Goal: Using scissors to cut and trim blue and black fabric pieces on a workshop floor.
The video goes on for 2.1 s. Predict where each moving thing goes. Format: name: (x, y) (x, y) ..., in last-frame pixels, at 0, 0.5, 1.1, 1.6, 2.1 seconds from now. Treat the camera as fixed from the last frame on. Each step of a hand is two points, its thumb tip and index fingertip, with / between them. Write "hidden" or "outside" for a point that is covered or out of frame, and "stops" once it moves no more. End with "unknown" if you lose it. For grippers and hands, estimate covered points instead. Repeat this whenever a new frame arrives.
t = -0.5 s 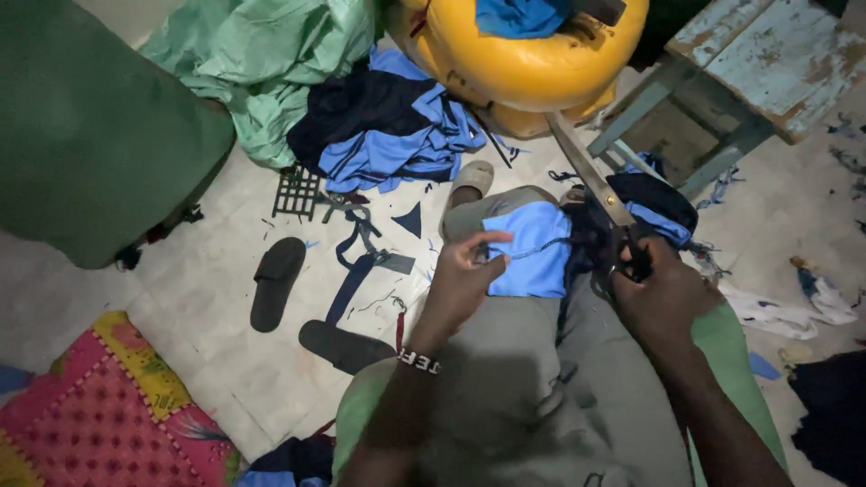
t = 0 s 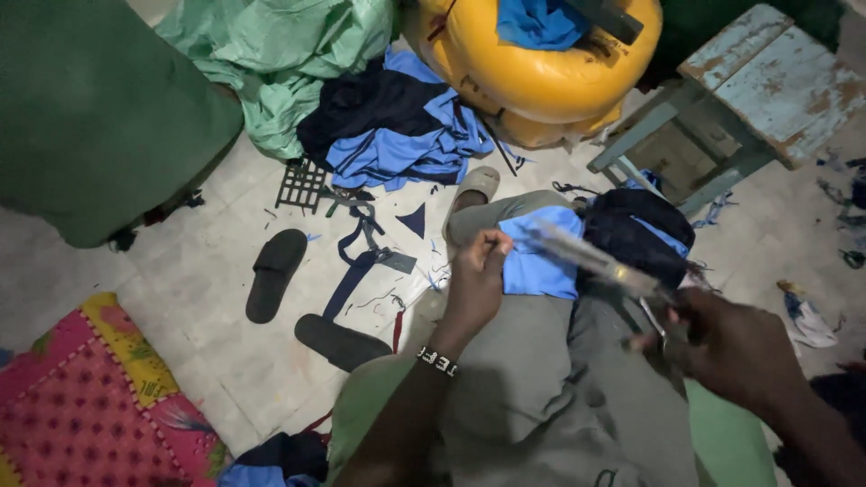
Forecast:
large metal scissors: (620, 273) (609, 295) (578, 283) (572, 278) (613, 278)
right hand: (654, 334)/(670, 320) (648, 369)/(670, 346) (613, 349)/(638, 325) (585, 343)/(640, 332) (650, 349)/(668, 339)

